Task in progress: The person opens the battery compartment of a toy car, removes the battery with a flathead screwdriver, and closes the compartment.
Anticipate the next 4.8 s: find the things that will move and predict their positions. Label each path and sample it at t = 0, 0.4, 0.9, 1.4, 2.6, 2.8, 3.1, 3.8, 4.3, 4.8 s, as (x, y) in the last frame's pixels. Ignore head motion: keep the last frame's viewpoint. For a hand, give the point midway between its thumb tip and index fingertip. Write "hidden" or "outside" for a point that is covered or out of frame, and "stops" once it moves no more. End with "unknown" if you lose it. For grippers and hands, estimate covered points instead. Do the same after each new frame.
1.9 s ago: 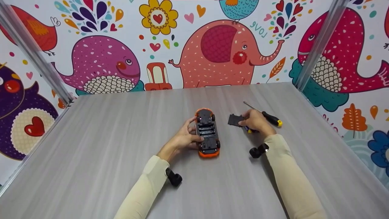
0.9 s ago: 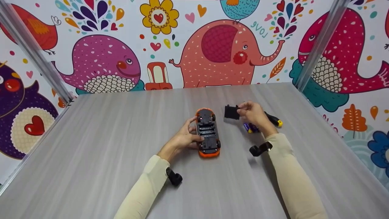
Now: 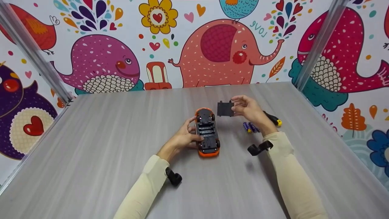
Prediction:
black battery cover: (226, 109) (220, 111) (213, 115) (208, 121) (207, 128) stops
right hand: (232, 107) (225, 108) (219, 114) (213, 118) (211, 123) stops

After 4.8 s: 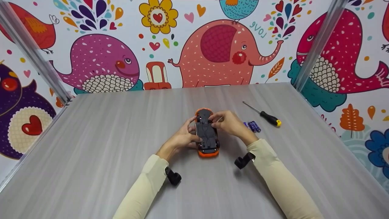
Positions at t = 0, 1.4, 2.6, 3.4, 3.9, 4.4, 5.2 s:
orange toy car: (207, 133) (207, 132) (205, 130) (203, 126) stops
left hand: (199, 131) (199, 131) (196, 128) (192, 118) (191, 120) (193, 120) (191, 117)
right hand: (210, 125) (211, 122) (208, 122) (208, 121) (203, 121) (201, 120) (199, 123)

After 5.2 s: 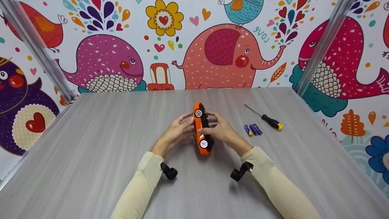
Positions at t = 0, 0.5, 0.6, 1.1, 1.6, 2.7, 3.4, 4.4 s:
left hand: (194, 118) (194, 118) (194, 118) (194, 117) (196, 117) (196, 119) (196, 123) (195, 130)
right hand: (201, 124) (200, 125) (200, 125) (201, 124) (200, 126) (210, 118) (212, 120) (211, 127)

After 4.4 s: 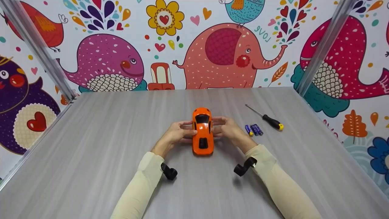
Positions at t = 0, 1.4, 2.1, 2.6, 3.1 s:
left hand: (195, 130) (194, 134) (193, 134) (193, 133) (181, 122)
right hand: (212, 127) (210, 129) (208, 129) (208, 129) (215, 119)

